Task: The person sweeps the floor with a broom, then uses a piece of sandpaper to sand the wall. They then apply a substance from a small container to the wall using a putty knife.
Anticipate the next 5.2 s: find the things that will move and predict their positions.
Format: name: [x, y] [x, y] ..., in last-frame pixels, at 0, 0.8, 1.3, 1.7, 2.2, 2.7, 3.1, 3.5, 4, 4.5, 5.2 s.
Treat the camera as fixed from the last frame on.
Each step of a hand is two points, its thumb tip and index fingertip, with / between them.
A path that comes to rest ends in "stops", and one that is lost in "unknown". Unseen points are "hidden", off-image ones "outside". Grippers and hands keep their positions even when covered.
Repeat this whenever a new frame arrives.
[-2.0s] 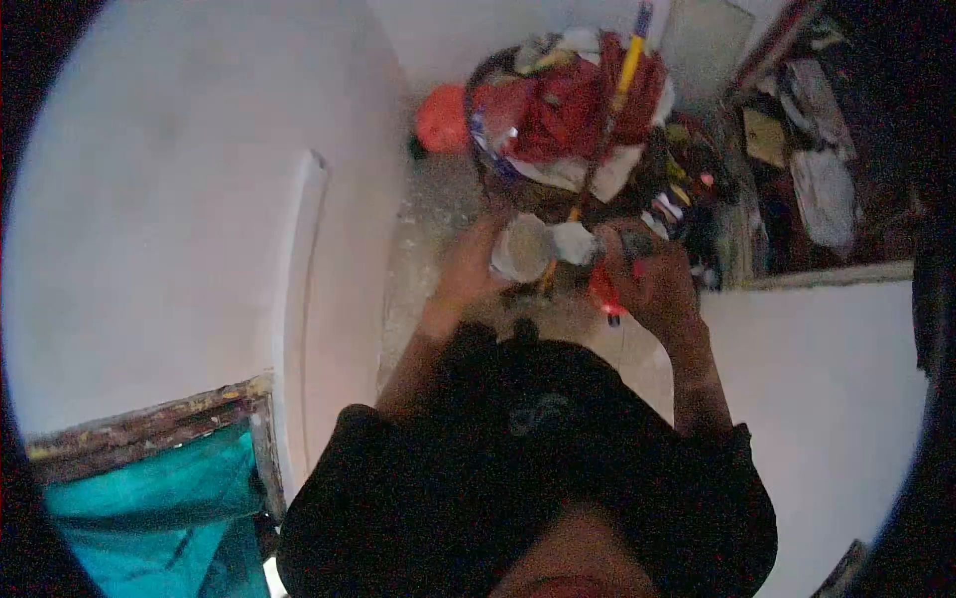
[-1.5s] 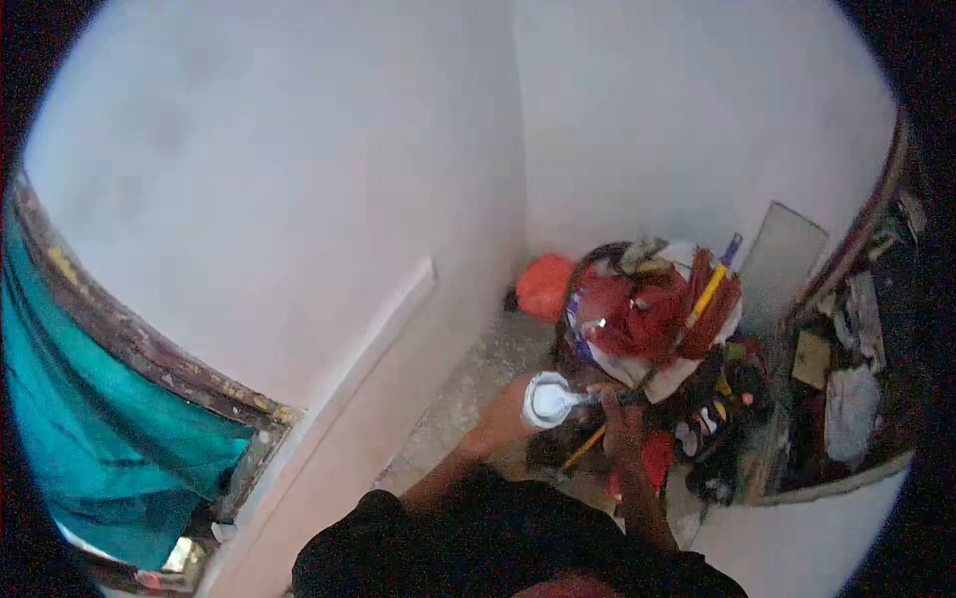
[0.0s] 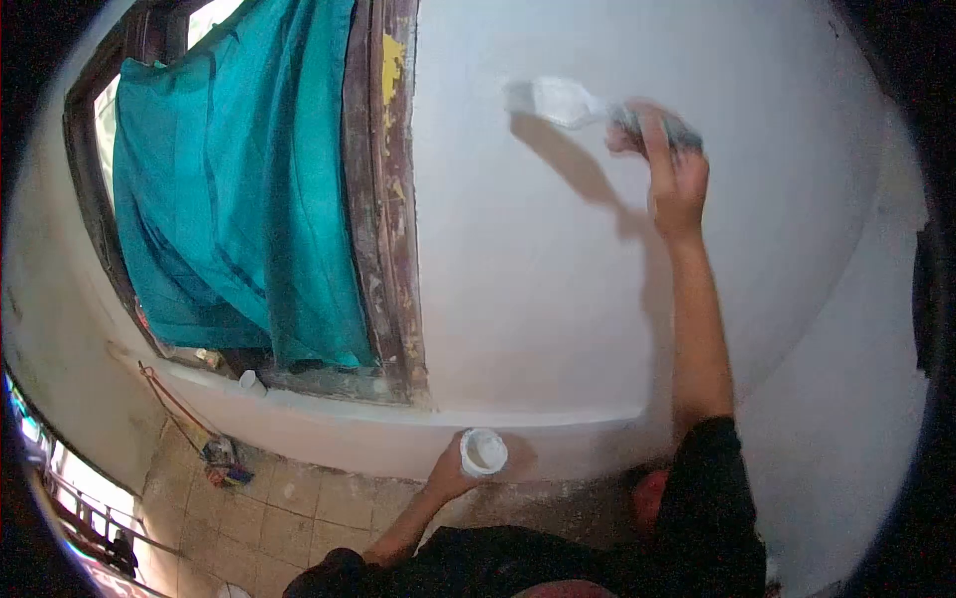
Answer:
small white paint container: [482, 451] [482, 434] [441, 473] [429, 479] [430, 476] [425, 474] [426, 473] [431, 461] [431, 458] stops
paint-covered brush with gray handle: [600, 114] [523, 250] [515, 111] [495, 270] [496, 300] [556, 96] [493, 333] [512, 136] hidden hidden hidden
left hand: [495, 464]/[473, 421] [498, 446]/[466, 412] [463, 485]/[427, 455] [450, 488]/[413, 460] [452, 484]/[415, 457] [447, 483]/[410, 457] [447, 480]/[411, 454] [451, 469]/[413, 443] [456, 463]/[417, 437] unknown
right hand: [643, 116]/[627, 107] [540, 251]/[520, 236] [535, 146]/[520, 126] [516, 268]/[499, 251] [524, 320]/[504, 304] [565, 119]/[555, 106] [519, 345]/[501, 333] [545, 146]/[528, 125] unknown

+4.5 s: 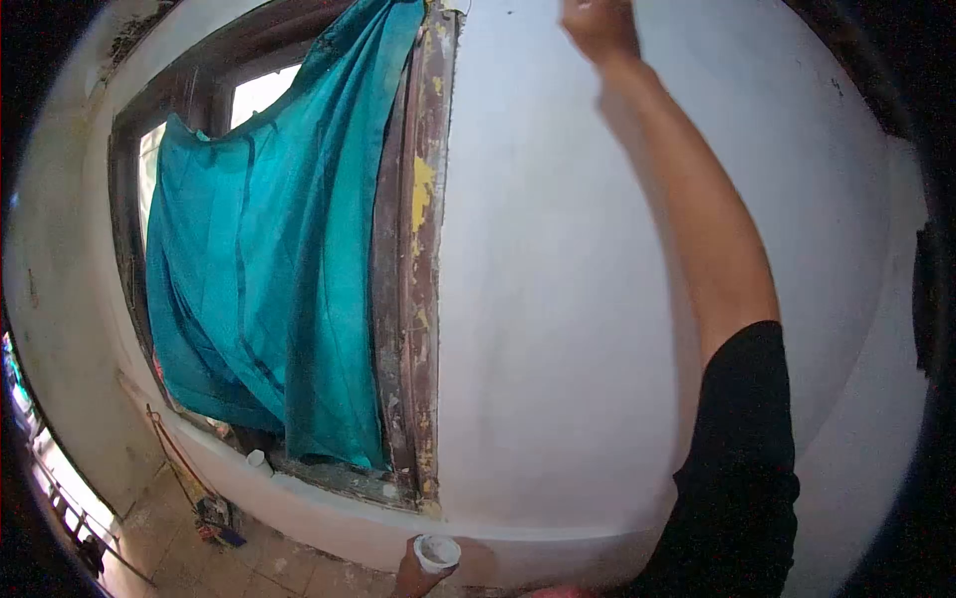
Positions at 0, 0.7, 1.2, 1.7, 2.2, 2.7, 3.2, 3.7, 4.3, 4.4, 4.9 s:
small white paint container: [432, 574] [429, 571] [439, 597] outside outside outside outside outside outside outside outside
paint-covered brush with gray handle: hidden hidden [669, 456] [530, 594] outside outside outside outside outside outside outside
right hand: outside [802, 138]/[802, 140] [688, 468]/[678, 459] [574, 585]/[559, 584] outside outside outside outside outside outside [627, 587]/[619, 589]

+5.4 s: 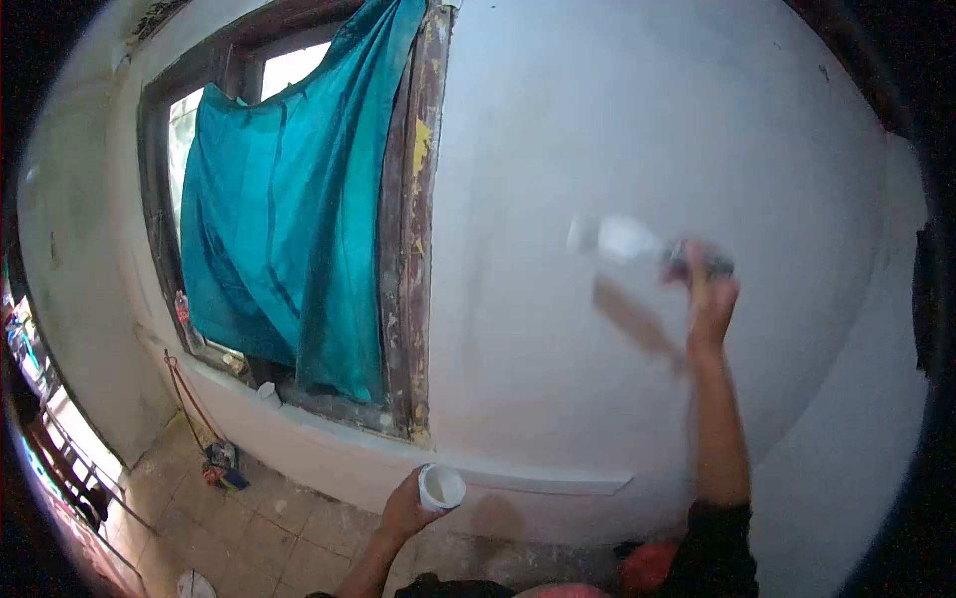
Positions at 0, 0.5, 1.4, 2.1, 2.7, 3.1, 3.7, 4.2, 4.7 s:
small white paint container: [441, 487] [412, 444] [441, 420] [478, 437] [510, 452] [564, 468] [533, 487] [490, 494] [454, 503]
paint-covered brush with gray handle: [654, 250] outside hidden hidden [802, 96] [799, 99] [794, 104] [577, 107] [611, 92]
left hand: [453, 506]/[430, 464] [426, 458]/[409, 424] [448, 428]/[434, 397] unknown
right hand: [693, 246]/[682, 244] outside outside unknown

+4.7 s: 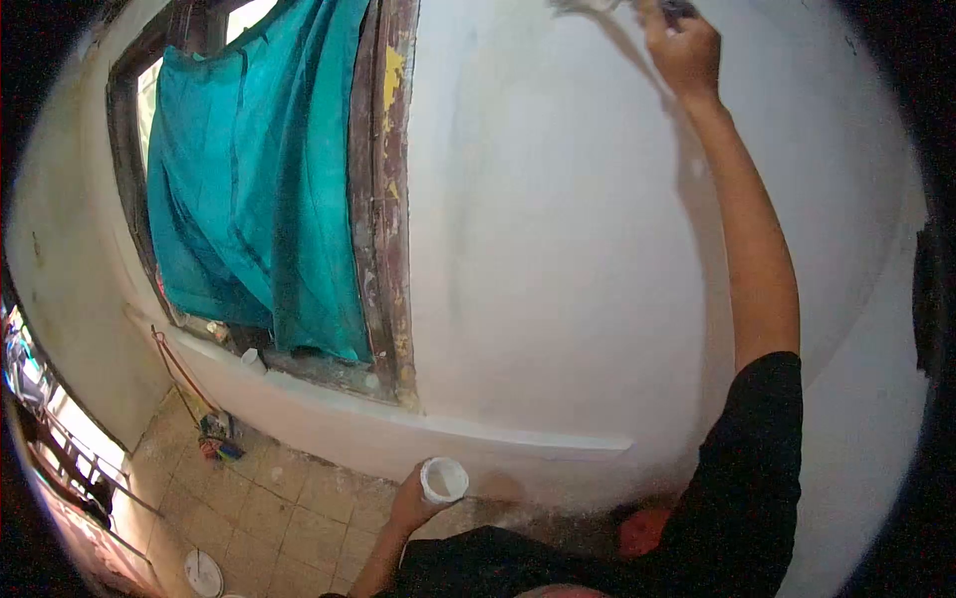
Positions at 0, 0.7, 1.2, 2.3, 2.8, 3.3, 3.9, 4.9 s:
small white paint container: [442, 480] [387, 447] [415, 465] [435, 465] [452, 465] [452, 459] [453, 467] [416, 436]
paint-covered brush with gray handle: [627, 4] [496, 403] [447, 466] [476, 467] [507, 463] [525, 456] [626, 165] hidden
left hand: [460, 495]/[435, 457] [408, 458]/[374, 424] [429, 468]/[404, 438] [452, 472]/[424, 438] [457, 477]/[443, 439] [456, 476]/[444, 437] [467, 483]/[439, 444] [436, 450]/[410, 411]
right hand: [641, 2]/[636, 3] [543, 402]/[533, 398] [445, 460]/[450, 452] [496, 460]/[487, 458] [521, 456]/[522, 453] [547, 445]/[545, 439] [675, 173]/[663, 168] outside

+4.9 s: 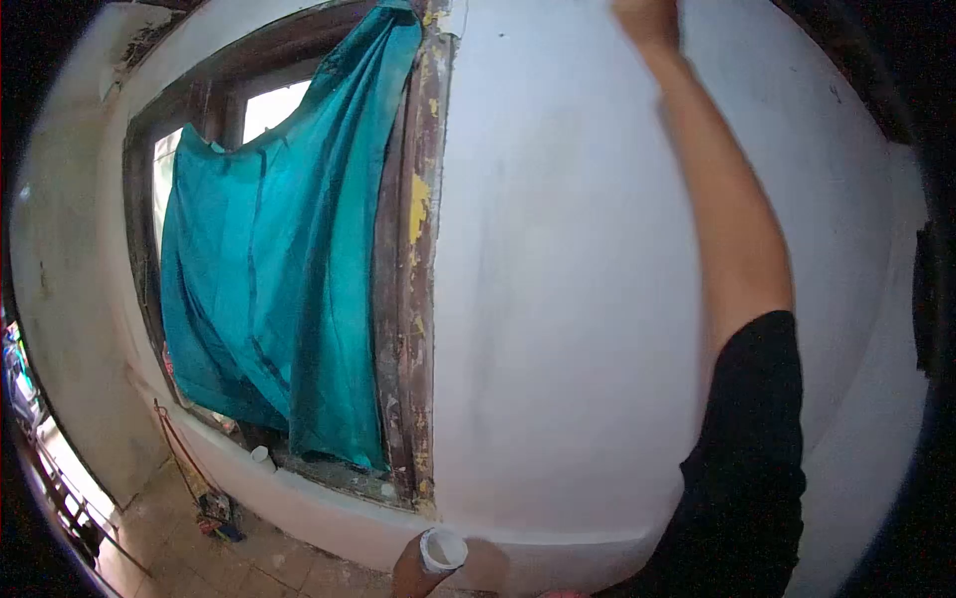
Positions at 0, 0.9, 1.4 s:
small white paint container: [442, 550] [469, 538] hidden
left hand: [463, 563]/[435, 527] [476, 547]/[461, 517] unknown
right hand: outside [719, 13]/[721, 26] unknown

